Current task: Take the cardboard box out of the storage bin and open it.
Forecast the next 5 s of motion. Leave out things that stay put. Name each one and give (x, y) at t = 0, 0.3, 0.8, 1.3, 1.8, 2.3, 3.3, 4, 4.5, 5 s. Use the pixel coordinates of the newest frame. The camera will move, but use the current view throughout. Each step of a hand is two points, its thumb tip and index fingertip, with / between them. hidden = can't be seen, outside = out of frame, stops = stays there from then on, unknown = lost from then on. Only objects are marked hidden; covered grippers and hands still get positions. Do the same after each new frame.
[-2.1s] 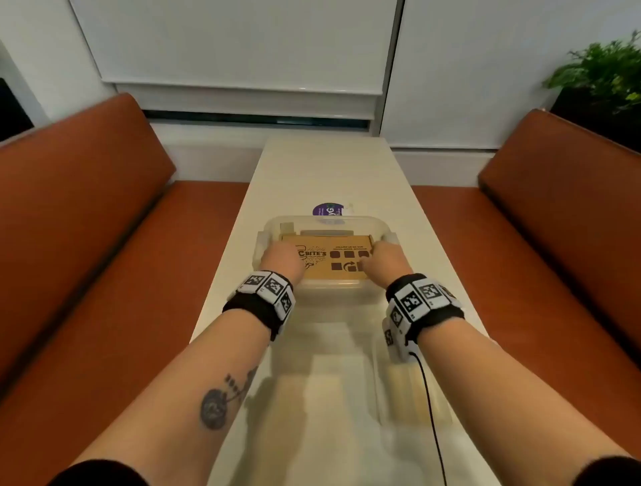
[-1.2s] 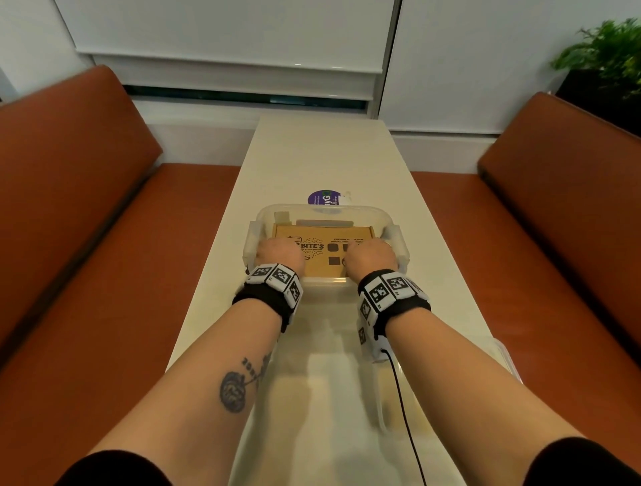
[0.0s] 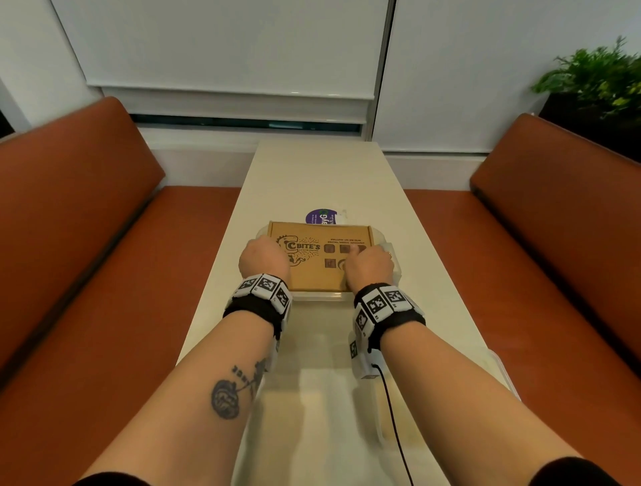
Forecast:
brown cardboard box: (319, 257) (320, 245) (310, 247) (259, 356) (266, 406) (272, 406) (268, 392) (277, 393) (285, 387) (290, 380)
left hand: (269, 244)/(270, 253) (268, 230)/(262, 230) (244, 225)/(234, 224) (190, 321)/(156, 307) (211, 384)/(192, 371) (207, 389)/(208, 400) (208, 404)/(215, 383) (216, 315)/(225, 319) (215, 286)/(196, 327) (223, 276)/(213, 308)
right hand: (356, 242)/(369, 253) (360, 233)/(378, 236) (361, 212)/(378, 211) (297, 311)/(302, 324) (300, 377)/(309, 384) (293, 401)/(319, 396) (337, 323)/(321, 305) (353, 309)/(356, 299) (358, 298)/(362, 310) (363, 293)/(359, 297)

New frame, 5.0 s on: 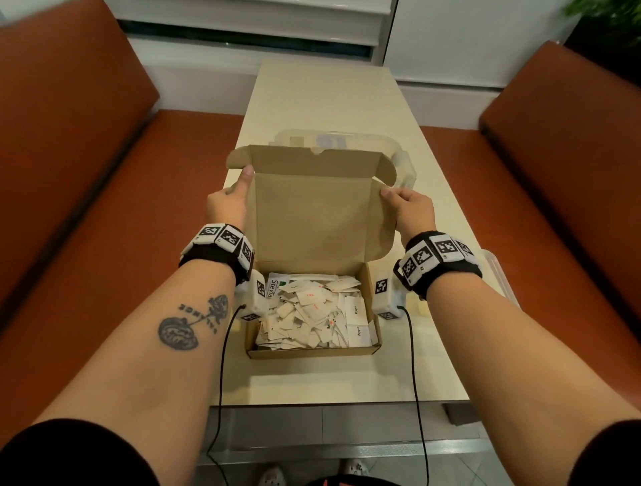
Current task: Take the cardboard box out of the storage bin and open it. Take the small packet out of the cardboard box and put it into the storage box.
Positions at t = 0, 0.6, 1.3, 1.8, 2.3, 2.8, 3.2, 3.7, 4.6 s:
left hand: (251, 165)/(241, 196) (246, 189)/(237, 222) (300, 242)/(290, 247) (305, 272)/(299, 275) (293, 271)/(290, 274) (289, 269)/(285, 274) (271, 247)/(276, 270) (301, 240)/(318, 247) (312, 228)/(330, 237)
right hand: (381, 189)/(377, 194) (372, 231)/(373, 232) (309, 282)/(318, 272) (301, 330)/(311, 292) (293, 330)/(295, 300) (297, 322)/(296, 304) (307, 281)/(303, 269) (304, 279)/(293, 251) (309, 272)/(319, 209)

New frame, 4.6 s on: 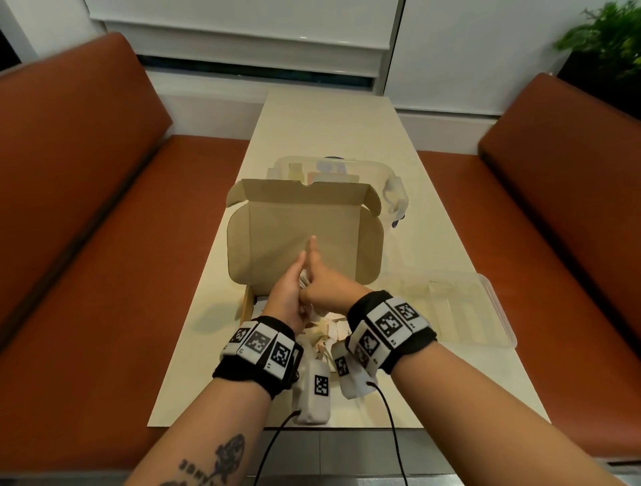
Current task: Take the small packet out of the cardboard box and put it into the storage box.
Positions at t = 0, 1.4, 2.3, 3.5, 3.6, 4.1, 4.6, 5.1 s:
bunch of white packets: (306, 291) (295, 306) (285, 302) (337, 306) (349, 309) (372, 305) (374, 313) (372, 315)
small white packet: hidden hidden hidden (374, 293) (390, 296) (436, 276) (408, 289) (411, 287)
left hand: (304, 250)/(323, 259) (288, 280)/(303, 281) (272, 277)/(284, 274) (348, 292)/(352, 283) (362, 295)/(365, 288) (384, 291)/(387, 284) (387, 299)/(388, 291) (388, 307)/(388, 297)
right hand: (300, 294)/(312, 233) (337, 351)/(331, 324) (333, 280)/(335, 273) (380, 295)/(380, 292) (395, 298)/(396, 295) (446, 270)/(443, 270) (424, 277)/(420, 276) (432, 266)/(424, 270)

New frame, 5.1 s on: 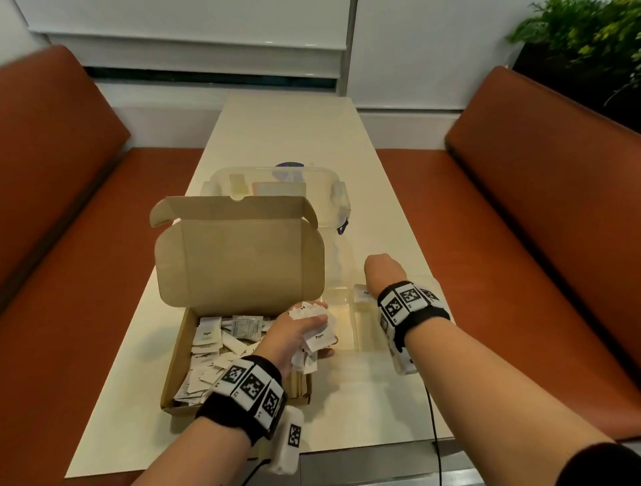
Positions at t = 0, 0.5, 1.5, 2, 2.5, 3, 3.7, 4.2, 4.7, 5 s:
bunch of white packets: (312, 331) (313, 328) (323, 328) (314, 320) (282, 294) (257, 291) (251, 305) (318, 310) stops
small white packet: hidden hidden hidden hidden hidden hidden hidden (327, 311) (340, 308) (341, 309)
left hand: (328, 320)/(329, 310) (328, 318)/(329, 309) (338, 318)/(340, 308) (329, 309)/(331, 300) (293, 277)/(295, 268) (266, 277)/(267, 266) (261, 287)/(262, 278) (333, 298)/(330, 286) (337, 291)/(339, 284) (336, 288)/(338, 281)
right hand: (379, 272)/(373, 276) (376, 281)/(371, 281) (369, 292)/(369, 294) (350, 283)/(348, 290) (316, 311)/(317, 316) (301, 323)/(293, 318) (279, 317)/(275, 311) (345, 287)/(346, 293) (337, 312)/(351, 303) (329, 317)/(338, 295)

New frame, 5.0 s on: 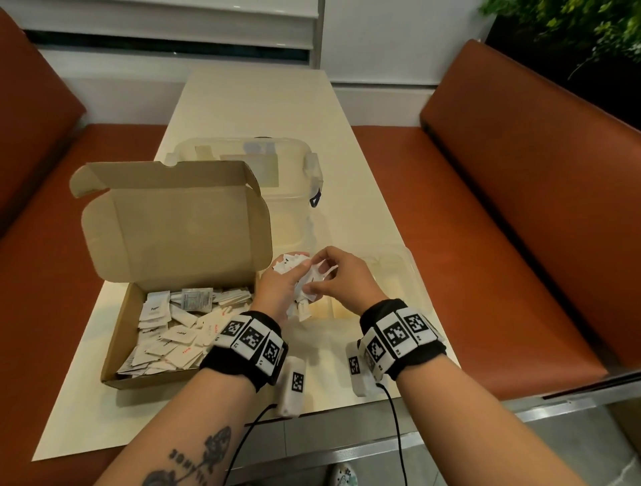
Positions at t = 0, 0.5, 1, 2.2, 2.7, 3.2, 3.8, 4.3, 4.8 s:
bunch of white packets: (295, 279) (299, 280) (302, 287) (299, 292) (298, 292) (296, 290) (305, 279) (316, 270) (319, 266)
small white packet: (314, 279) (318, 280) (347, 258) (337, 273) (334, 276) (341, 273) stops
small white packet with red print: hidden hidden hidden hidden hidden hidden hidden (338, 239) (345, 263)
left hand: (310, 259)/(311, 252) (310, 262)/(313, 256) (309, 271)/(310, 267) (309, 278)/(309, 274) (308, 279)/(308, 275) (309, 274)/(308, 268) (314, 266)/(315, 257) (332, 266)/(324, 249) (335, 265)/(328, 247)
right hand: (303, 287)/(312, 266) (309, 289)/(319, 276) (351, 258)/(347, 256) (347, 256)/(340, 260) (348, 268)/(342, 266) (324, 262)/(320, 261) (319, 279)/(323, 266) (335, 249)/(353, 248) (336, 246)/(342, 249)

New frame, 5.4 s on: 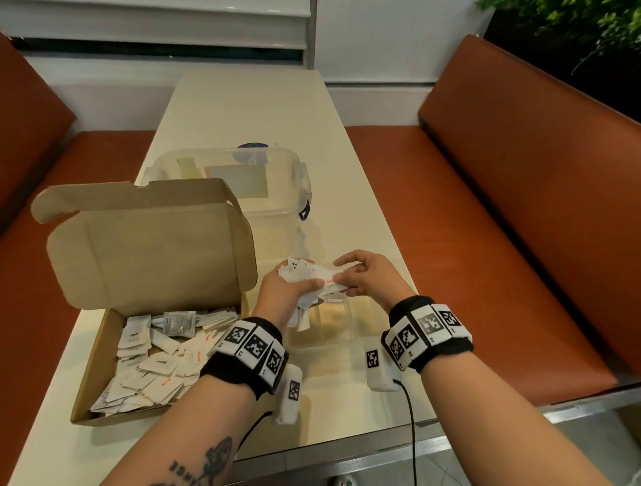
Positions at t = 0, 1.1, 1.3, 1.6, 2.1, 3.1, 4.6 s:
bunch of white packets: (306, 285) (300, 292) (300, 292) (299, 292) (286, 276) (297, 284) (266, 276)
small white packet with red print: (335, 279) (357, 282) (355, 283) (354, 283) hidden hidden (353, 284)
left hand: (323, 285)/(315, 265) (316, 287)/(306, 271) (317, 288)/(307, 272) (316, 288)/(306, 272) (298, 262)/(291, 255) (302, 270)/(300, 265) (279, 269)/(268, 256)
right hand: (334, 278)/(335, 269) (368, 264)/(361, 265) (365, 263)/(358, 266) (354, 266)/(352, 267) (294, 296)/(306, 280) (331, 270)/(333, 264) (302, 304)/(296, 298)

